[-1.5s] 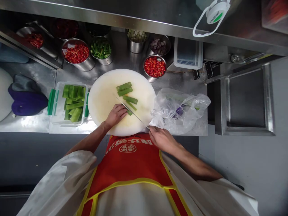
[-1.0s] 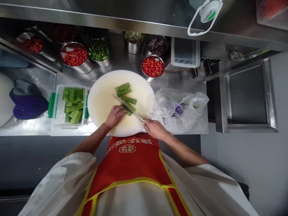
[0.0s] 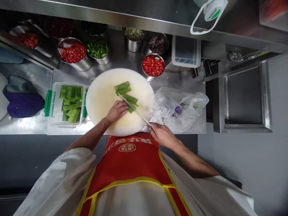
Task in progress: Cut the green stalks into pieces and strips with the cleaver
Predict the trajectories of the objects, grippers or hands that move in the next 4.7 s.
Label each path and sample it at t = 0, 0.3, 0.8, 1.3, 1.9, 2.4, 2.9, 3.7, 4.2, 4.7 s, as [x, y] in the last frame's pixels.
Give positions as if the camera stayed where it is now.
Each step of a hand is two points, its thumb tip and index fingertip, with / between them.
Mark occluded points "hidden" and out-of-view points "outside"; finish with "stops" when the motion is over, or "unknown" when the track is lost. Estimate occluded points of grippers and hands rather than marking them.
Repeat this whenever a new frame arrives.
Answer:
steel cleaver with black handle: [136, 111] [137, 113] [136, 110] [143, 123] [140, 110] [136, 117] [131, 111] [139, 113] [138, 112] [142, 107]
green stalk piece: [129, 108] [129, 108] [119, 100] [105, 91] stops
green stalk piece: [130, 98] [130, 98] [130, 98] [130, 105] [129, 114] [130, 114] [130, 113] [134, 110] [133, 111] [136, 109]
left hand: [128, 111]/[129, 109] [128, 111]/[129, 109] [123, 106]/[122, 102] unknown
right hand: [149, 128]/[149, 128] [149, 128]/[149, 129] [148, 126]/[147, 126] [161, 140]/[156, 135] [151, 127]/[150, 127] [148, 133]/[146, 130] [146, 129]/[145, 129] [151, 128]/[150, 129] [150, 129]/[149, 130] [154, 122]/[154, 124]

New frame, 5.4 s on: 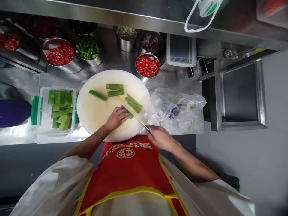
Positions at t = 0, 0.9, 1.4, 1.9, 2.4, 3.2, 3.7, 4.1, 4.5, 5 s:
steel cleaver with black handle: [135, 116] [140, 110] [139, 116] [133, 111] [140, 114] [140, 115] [135, 117] [132, 118] [128, 114] [139, 110]
green stalk piece: [129, 114] [132, 113] [131, 113] [131, 112] [114, 103] [87, 87] stops
green stalk piece: [116, 93] [116, 93] [116, 93] [116, 93] [116, 93] [118, 97] [126, 115] [126, 116] [126, 115] [128, 113]
left hand: [128, 119]/[129, 116] [130, 114]/[132, 113] [131, 116]/[132, 114] [131, 116]/[132, 114] [123, 110]/[124, 108] [118, 98]/[115, 97] [126, 120]/[127, 115] [127, 120]/[126, 116] [127, 120]/[127, 116] [129, 116]/[129, 113]
right hand: [148, 133]/[146, 134] [154, 126]/[154, 128] [153, 131]/[151, 130] [149, 129]/[147, 129] [155, 129]/[155, 133] [152, 132]/[151, 133] [149, 135]/[146, 135] [146, 136]/[144, 135] [143, 134]/[141, 133] [150, 128]/[150, 130]

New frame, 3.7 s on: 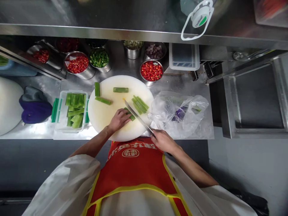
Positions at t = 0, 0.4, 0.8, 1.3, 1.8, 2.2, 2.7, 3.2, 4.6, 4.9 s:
steel cleaver with black handle: [139, 118] [136, 118] [132, 115] [143, 111] [138, 115] [134, 113] [144, 112] [140, 116] [142, 112] [142, 112]
green stalk piece: [130, 115] [130, 116] [129, 115] [131, 113] [132, 113] [132, 112] [133, 111] [133, 112] [135, 109] [135, 109]
left hand: [131, 120]/[131, 116] [131, 120]/[131, 117] [131, 120]/[131, 116] [134, 117]/[134, 114] [134, 117]/[134, 114] [134, 118]/[134, 114] [134, 114]/[135, 111] [132, 116]/[134, 114] [135, 114]/[136, 112] [136, 114]/[137, 112]
right hand: [152, 135]/[150, 135] [149, 136]/[147, 135] [146, 133]/[144, 134] [153, 128]/[153, 131] [150, 134]/[149, 134] [145, 129]/[144, 129] [155, 129]/[154, 131] [152, 133]/[151, 134] [155, 130]/[154, 131] [154, 131]/[154, 132]

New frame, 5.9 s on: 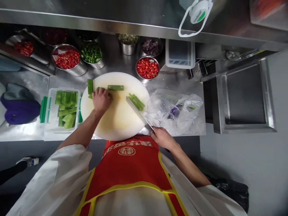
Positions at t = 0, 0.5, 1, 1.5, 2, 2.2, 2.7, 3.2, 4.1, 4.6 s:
steel cleaver with black handle: [140, 114] [139, 113] [136, 113] [136, 121] [130, 112] [134, 110] [134, 113] [137, 115] [138, 107] [134, 112]
green stalk piece: [116, 88] [116, 87] [130, 114] [129, 115] [130, 115] [130, 115] [131, 112] [131, 112] [135, 111] [132, 113]
left hand: [111, 97]/[109, 92] [119, 92]/[119, 86] [130, 121]/[131, 115] [131, 121]/[131, 116] [131, 121]/[131, 116] [133, 119]/[132, 114] [132, 117]/[131, 112] [132, 117]/[131, 111] [133, 115]/[134, 111] [131, 117]/[132, 114]
right hand: [152, 132]/[151, 134] [150, 131]/[150, 133] [148, 131]/[146, 130] [147, 137]/[144, 135] [141, 128]/[140, 127] [145, 126]/[145, 128] [146, 129]/[143, 128] [150, 134]/[149, 135] [149, 124]/[147, 125] [147, 130]/[146, 131]

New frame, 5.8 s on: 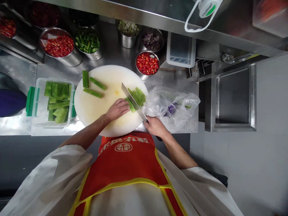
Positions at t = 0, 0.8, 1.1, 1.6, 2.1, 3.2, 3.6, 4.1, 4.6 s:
steel cleaver with black handle: [135, 103] [136, 112] [129, 103] [131, 101] [133, 114] [154, 108] [141, 113] [137, 114] [114, 109]
green stalk piece: [130, 106] [129, 108] [128, 109] [117, 97] stops
bunch of thin green stalk strips: [137, 97] [137, 97] [137, 97] [137, 97] [139, 99] [133, 99] [132, 98] [131, 98] [100, 86]
left hand: [130, 110]/[131, 108] [128, 112]/[129, 109] [131, 114]/[130, 109] [121, 94]/[119, 89] [138, 96]/[137, 97] [138, 104]/[136, 98] [140, 101]/[137, 97] [137, 102]/[137, 97] [110, 94]/[110, 87]
right hand: [145, 121]/[144, 122] [147, 130]/[146, 132] [140, 121]/[139, 121] [145, 129]/[138, 114] [147, 139]/[137, 128] [160, 126]/[161, 124] [146, 128]/[147, 125] [141, 129]/[143, 128] [117, 132]/[120, 131]

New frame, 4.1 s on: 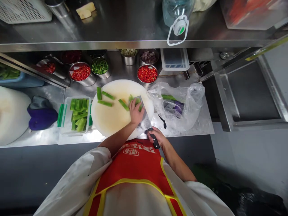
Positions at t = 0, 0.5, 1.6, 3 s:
steel cleaver with black handle: [144, 118] [123, 114] [108, 116] [141, 120]
green stalk piece: [124, 104] [124, 104] [124, 104] [122, 94]
bunch of thin green stalk strips: [137, 104] [111, 96] hidden hidden
left hand: [143, 107]/[142, 103] [118, 101]/[118, 96] [55, 85]/[62, 87] [124, 95]/[124, 91]
right hand: [149, 131]/[151, 131] [127, 134]/[129, 133] [105, 140]/[108, 139] [138, 142]/[140, 140]

